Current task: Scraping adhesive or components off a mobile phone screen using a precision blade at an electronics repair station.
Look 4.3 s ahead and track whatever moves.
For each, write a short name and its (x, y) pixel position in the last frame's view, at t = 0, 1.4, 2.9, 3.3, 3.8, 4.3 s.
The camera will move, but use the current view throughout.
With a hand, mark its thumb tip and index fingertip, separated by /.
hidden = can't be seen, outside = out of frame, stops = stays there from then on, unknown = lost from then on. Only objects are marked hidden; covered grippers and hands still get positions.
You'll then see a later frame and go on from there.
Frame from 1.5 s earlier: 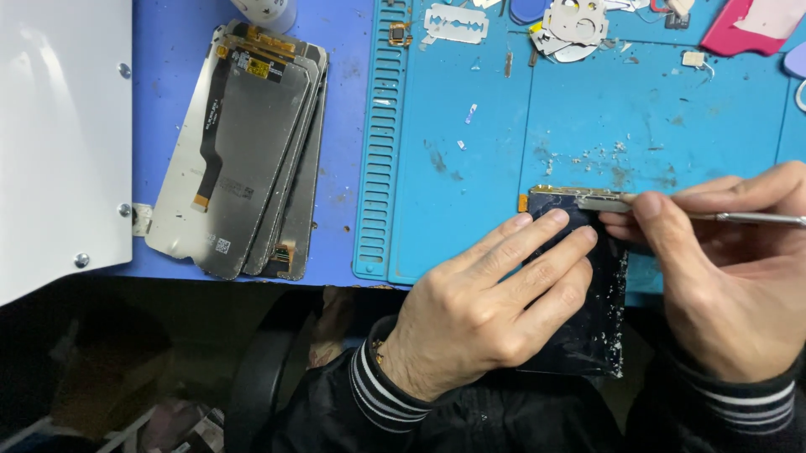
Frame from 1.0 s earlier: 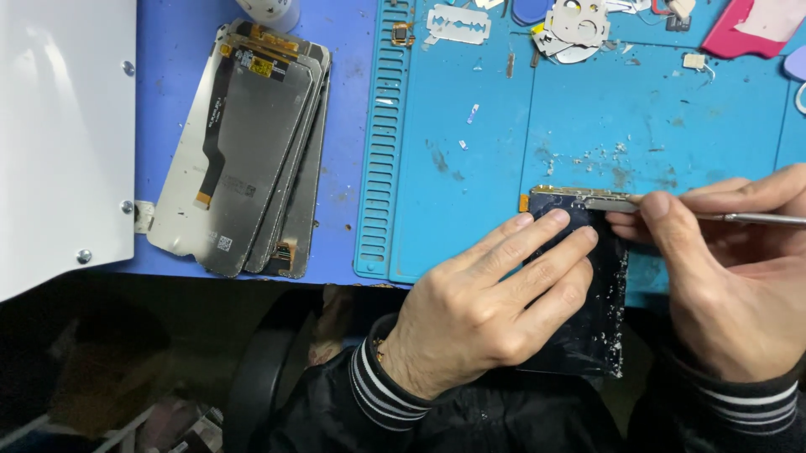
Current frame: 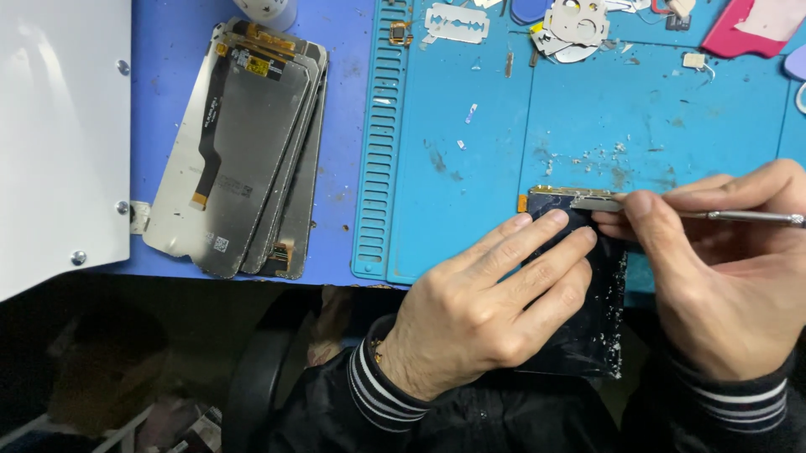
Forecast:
metal precision blade knife: (713, 215) (641, 348) (634, 344) (651, 347) (704, 241) (718, 235)
left hand: (574, 270)/(587, 269) (543, 409)/(553, 401) (533, 399)/(550, 400) (542, 404)/(555, 402) (550, 305)/(568, 298) (557, 296)/(572, 289)
right hand: (634, 185)/(694, 203) (571, 340)/(591, 351) (563, 337)/(583, 352) (577, 340)/(598, 349) (601, 219)/(648, 236) (626, 203)/(676, 231)

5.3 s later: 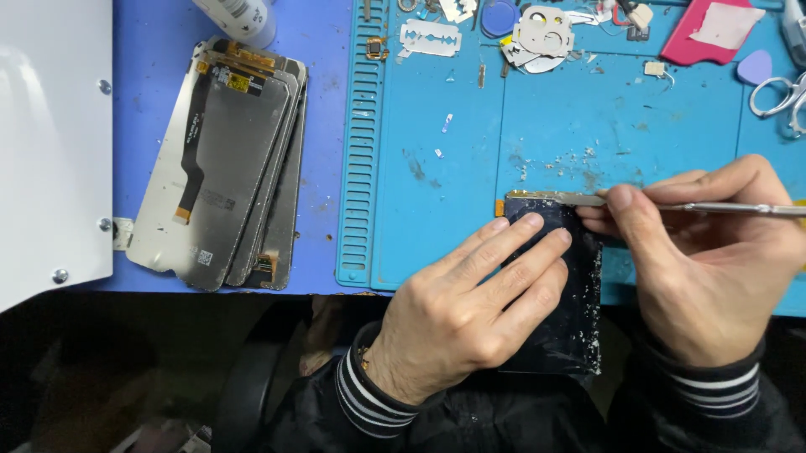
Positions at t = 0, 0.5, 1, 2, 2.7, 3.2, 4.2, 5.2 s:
metal precision blade knife: (700, 208) (690, 208) (696, 206) (722, 210) (718, 207) (698, 205) (695, 203) (691, 201)
right hand: (617, 176)/(664, 203) (604, 181)/(654, 204) (616, 178)/(663, 202) (644, 176)/(685, 205) (640, 177)/(702, 198) (621, 176)/(675, 198) (617, 178)/(672, 199) (622, 176)/(683, 194)

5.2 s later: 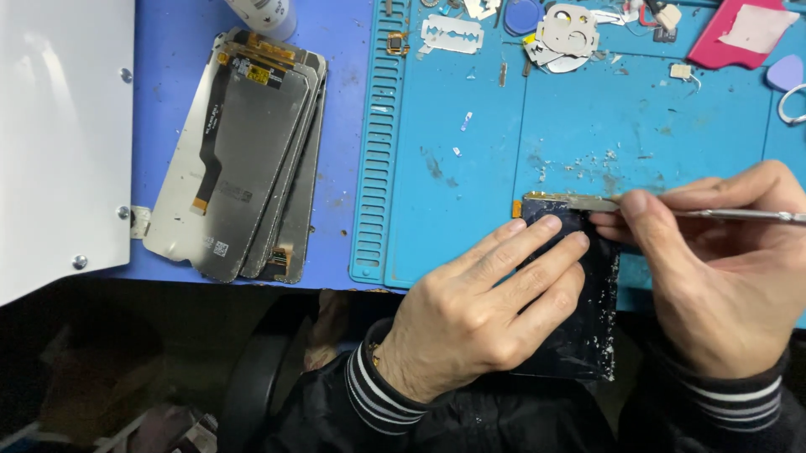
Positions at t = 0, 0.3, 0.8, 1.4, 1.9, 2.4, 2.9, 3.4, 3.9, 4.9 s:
metal precision blade knife: (710, 214) (719, 215) (696, 211) (698, 211) (682, 211) (679, 213) (687, 213) (704, 218) (685, 215) (674, 216)
left hand: (568, 276)/(579, 275) (567, 275)/(578, 277) (565, 281)/(577, 278) (566, 279)/(576, 277) (564, 290)/(574, 280) (557, 295)/(557, 299) (560, 298)/(556, 300) (557, 294)/(556, 300) (556, 297)/(556, 301) (556, 304)/(555, 303)
right hand: (640, 186)/(702, 206) (639, 188)/(703, 204) (615, 184)/(664, 206) (617, 183)/(670, 207) (602, 183)/(653, 210) (600, 186)/(655, 210) (604, 188)/(659, 210) (622, 190)/(679, 212) (604, 188)/(657, 214) (594, 191)/(646, 212)

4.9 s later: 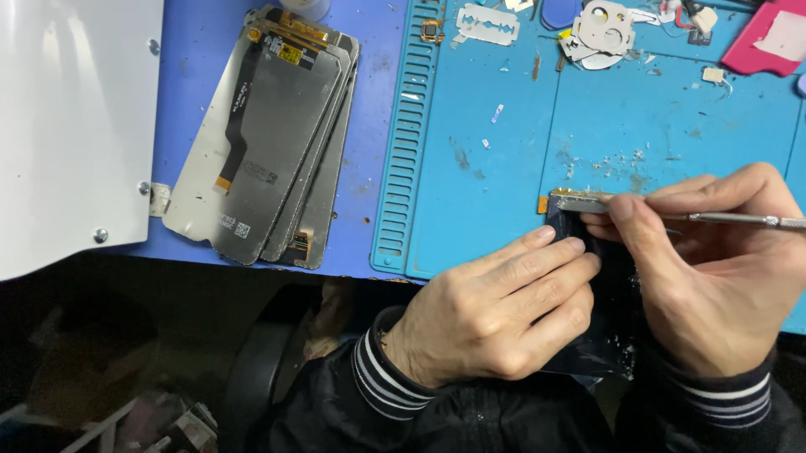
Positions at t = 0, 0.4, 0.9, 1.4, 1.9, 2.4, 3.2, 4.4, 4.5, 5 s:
metal precision blade knife: (700, 216) (695, 216) (701, 216) (705, 219) (692, 218) (697, 224) (690, 223) (681, 246) (658, 297) (601, 339)
left hand: (586, 298)/(580, 298) (583, 292)/(578, 296) (584, 295)/(578, 296) (586, 292)/(580, 296) (585, 297)/(583, 297) (586, 296)/(583, 296) (586, 296)/(583, 296) (579, 321)/(574, 319) (556, 359)/(565, 363) (539, 406)/(548, 405)
right hand: (619, 189)/(672, 212) (611, 187)/(666, 213) (618, 189)/(671, 212) (622, 194)/(678, 215) (610, 189)/(666, 215) (613, 196)/(671, 216) (611, 193)/(661, 220) (598, 225)/(640, 242) (584, 278)/(614, 297) (541, 333)/(565, 347)

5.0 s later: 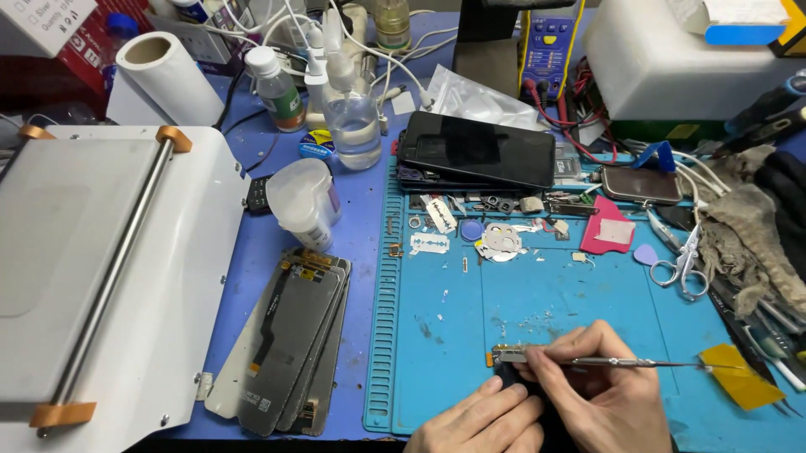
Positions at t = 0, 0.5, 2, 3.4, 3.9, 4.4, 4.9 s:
metal precision blade knife: (592, 361) (604, 334) (676, 238) (672, 239) (677, 240) (668, 236) (663, 235)
left hand: (532, 431)/(541, 429) (529, 400)/(543, 403) (562, 310)/(559, 311) stops
right hand: (534, 355)/(557, 369) (539, 327)/(565, 339) (601, 206)/(657, 232) (597, 207)/(651, 231) (603, 206)/(658, 229) (592, 204)/(647, 229) (588, 208)/(639, 230)

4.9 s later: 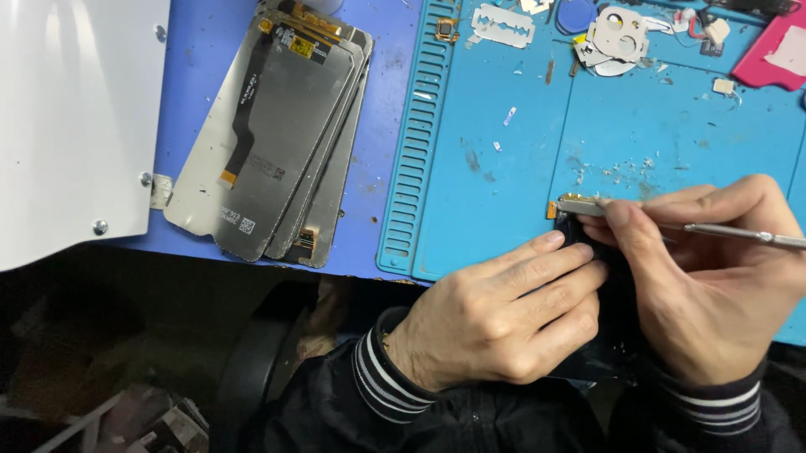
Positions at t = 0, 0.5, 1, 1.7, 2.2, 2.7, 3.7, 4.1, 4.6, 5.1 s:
metal precision blade knife: (698, 228) (710, 232) (715, 231) (721, 234) (710, 234) (708, 232) (715, 236) (716, 232) (705, 231) (719, 234)
right hand: (617, 197)/(671, 222) (628, 199)/(689, 224) (636, 197)/(697, 222) (640, 196)/(698, 227) (632, 200)/(695, 228) (631, 193)/(689, 226) (630, 198)/(688, 229) (632, 192)/(695, 225) (625, 194)/(683, 224) (639, 195)/(704, 229)

